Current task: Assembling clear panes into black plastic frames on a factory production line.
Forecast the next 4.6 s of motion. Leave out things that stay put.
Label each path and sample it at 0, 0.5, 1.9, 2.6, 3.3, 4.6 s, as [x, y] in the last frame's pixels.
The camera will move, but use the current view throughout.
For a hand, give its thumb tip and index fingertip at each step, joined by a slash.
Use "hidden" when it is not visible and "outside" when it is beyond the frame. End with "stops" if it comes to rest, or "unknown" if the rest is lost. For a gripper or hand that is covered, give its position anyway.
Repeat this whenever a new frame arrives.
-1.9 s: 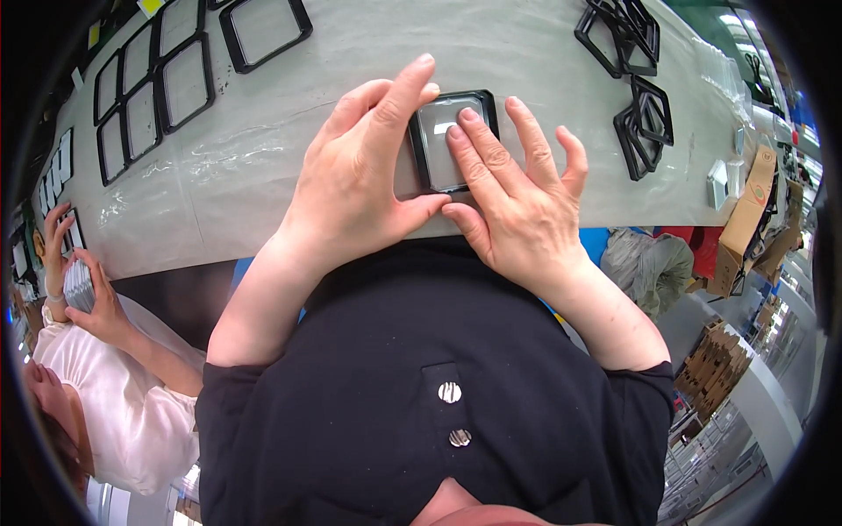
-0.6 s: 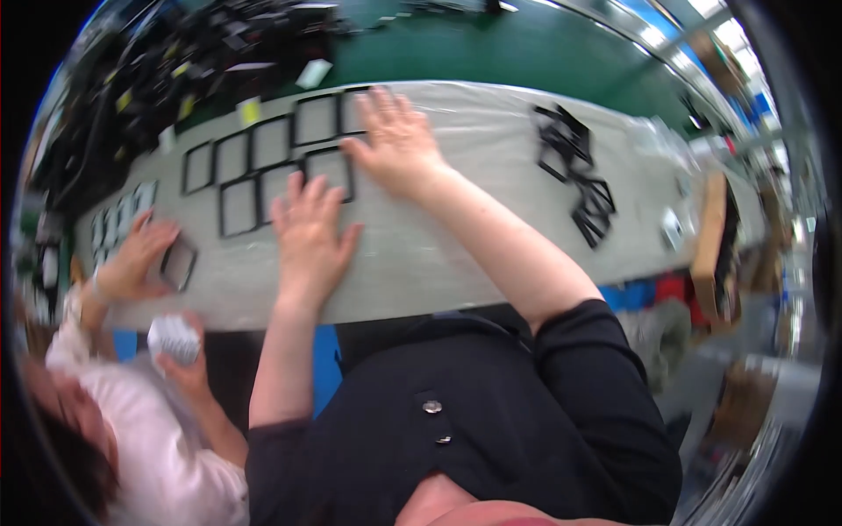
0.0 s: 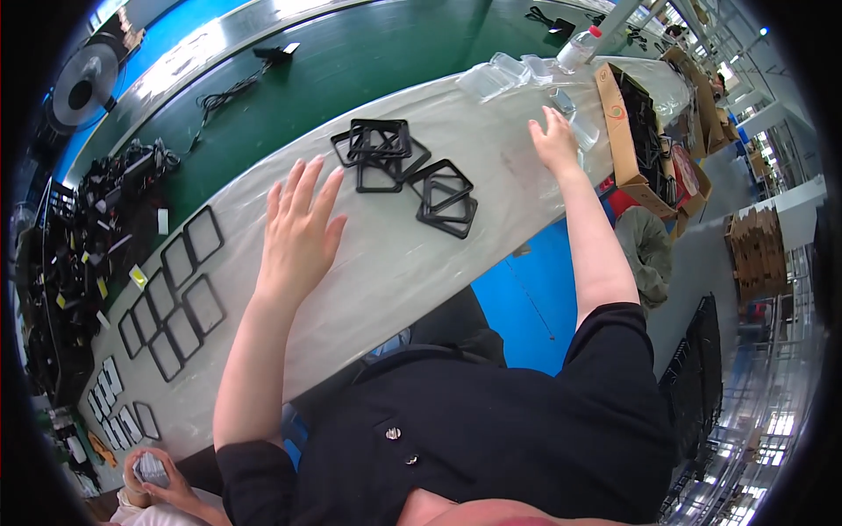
black plastic frame: [379, 137] [372, 144] [317, 280] [306, 323] [292, 320] [298, 373]
clear pane: [479, 84] [470, 82] [349, 228] [323, 317] [301, 316] [300, 368]
left hand: [333, 217]/[334, 172] [367, 178]/[355, 155] [335, 309]/[317, 281] [344, 353]/[262, 296] [331, 345]/[253, 297] [333, 388]/[284, 343]
right hand: [526, 119]/[540, 103] [460, 90]/[473, 63] [358, 229]/[351, 216] [317, 303]/[304, 249] [314, 304]/[300, 244] [403, 290]/[391, 250]

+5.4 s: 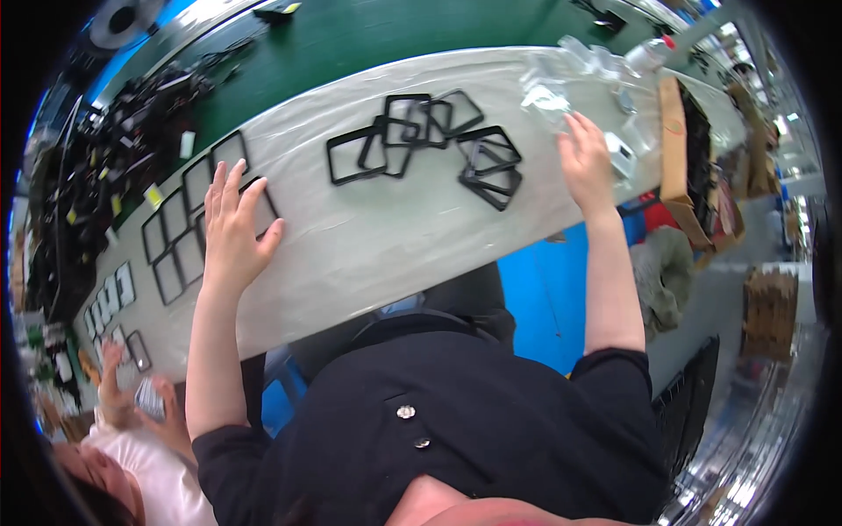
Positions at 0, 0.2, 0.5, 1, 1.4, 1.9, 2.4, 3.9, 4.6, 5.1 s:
black plastic frame: [355, 155] [355, 155] [338, 180] [336, 258] [298, 281] [299, 294] [326, 266] [150, 338] stops
clear pane: [545, 103] [545, 103] [543, 104] [448, 168] [313, 272] [304, 292] [328, 266] [150, 338] stops
black plastic frame: [387, 146] [387, 146] [387, 146] [387, 146] [387, 146] [387, 146] [387, 146] [390, 161] [330, 239] [257, 293]
clear pane: hidden hidden hidden hidden hidden hidden hidden [544, 108] [346, 223] [272, 287]
left hand: [277, 221]/[266, 180] [338, 193]/[339, 137] [347, 217]/[320, 155] [339, 286]/[334, 207] [349, 309]/[260, 230] [351, 326]/[248, 257] [350, 290]/[288, 225] [382, 210]/[378, 187] [362, 273]/[299, 196] [310, 322]/[218, 260]
right hand: [560, 136]/[566, 116] [539, 125]/[548, 100] [537, 123]/[540, 100] [470, 159]/[466, 131] [340, 253]/[341, 197] [323, 277]/[324, 215] [343, 309]/[336, 267] [546, 127]/[554, 104] [383, 203]/[381, 170] [281, 266]/[283, 215]

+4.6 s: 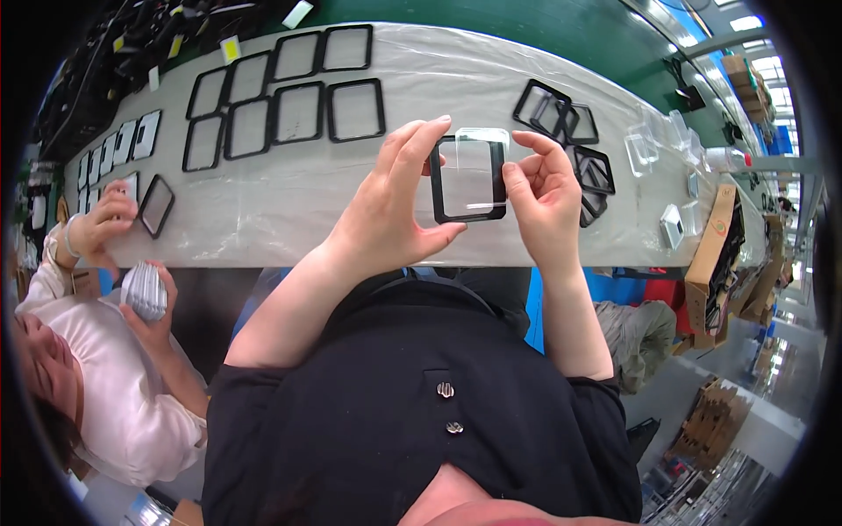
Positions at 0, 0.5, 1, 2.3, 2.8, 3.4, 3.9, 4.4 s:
black plastic frame: [468, 178] [362, 199] [353, 209] [210, 212] stops
clear pane: [483, 170] [381, 199] [371, 210] [210, 212] stops
black plastic frame: [541, 107] [541, 107] [541, 107] [541, 107] [541, 109] [501, 144] [411, 189] [400, 195]
clear pane: hidden hidden hidden hidden [630, 146] [526, 162] [423, 194] [402, 195]
left hand: [454, 224]/[449, 120] [388, 253]/[337, 139] [380, 267]/[309, 145] [194, 255]/[190, 209] [509, 128]/[551, 81] [491, 188]/[496, 75] [416, 231]/[390, 106] [404, 241]/[359, 107]
right hand: [506, 168]/[514, 137] [395, 180]/[406, 129] [377, 195]/[389, 136] [594, 168]/[596, 147] [617, 158]/[627, 143] [542, 138]/[547, 108] [418, 168]/[433, 122] [397, 173]/[418, 123]

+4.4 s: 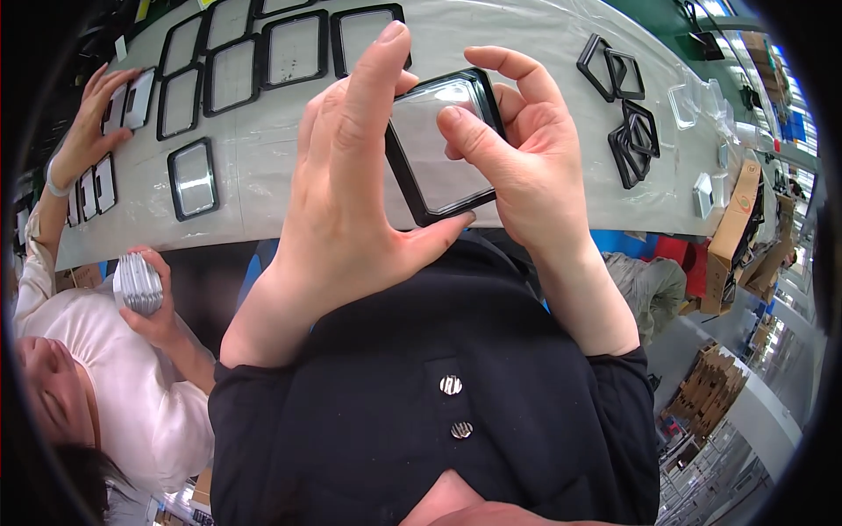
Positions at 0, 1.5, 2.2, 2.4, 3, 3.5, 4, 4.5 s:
black plastic frame: [445, 146] [201, 193] [193, 195] stops
clear pane: [445, 146] [201, 193] [193, 195] stops
black plastic frame: [600, 67] [600, 67] [593, 68] [595, 68] [461, 114] [469, 133] [507, 193] [492, 192]
clear pane: hidden hidden [663, 132] [666, 142] [661, 162] [470, 129] [504, 191] [487, 189]
left hand: [441, 202]/[396, 23] [207, 226]/[194, 180] [585, 93]/[594, 76] [580, 92]/[580, 76] [436, 167]/[417, 95] [457, 177]/[449, 75] [475, 249]/[481, 106] [473, 256]/[457, 98]
right hand: [440, 118]/[461, 55] [527, 169]/[523, 137] [642, 135]/[655, 127] [647, 140]/[660, 128] [657, 141]/[649, 127] [492, 121]/[495, 92] [502, 181]/[511, 96] [491, 179]/[495, 103]

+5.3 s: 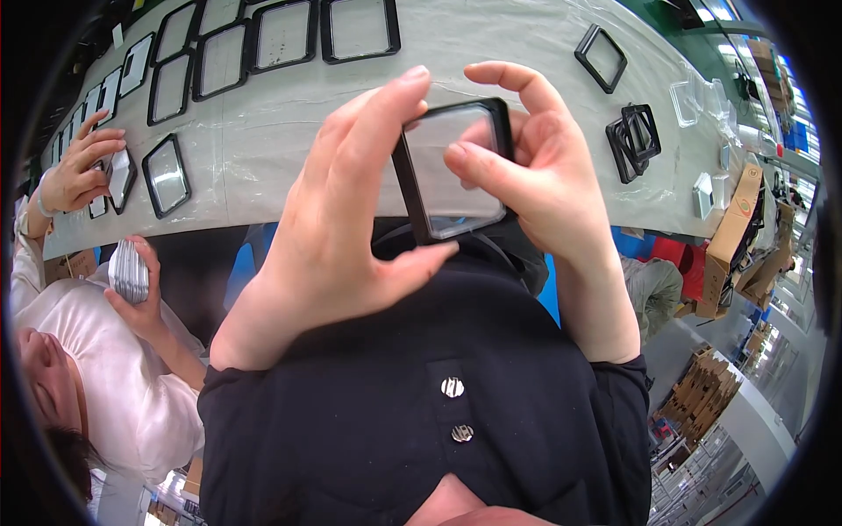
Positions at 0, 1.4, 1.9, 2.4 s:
black plastic frame: [455, 171] [212, 152] stops
clear pane: [455, 171] [212, 152] stops
black plastic frame: [601, 58] [601, 58] [571, 69] [553, 74]
clear pane: hidden hidden [656, 107] [663, 129]
left hand: [436, 236]/[411, 65] [256, 148]/[255, 78] [563, 91]/[566, 63] [550, 97]/[592, 55]
right hand: [446, 151]/[464, 76] [666, 137]/[675, 122] [653, 113]/[667, 105] [678, 132]/[679, 124]

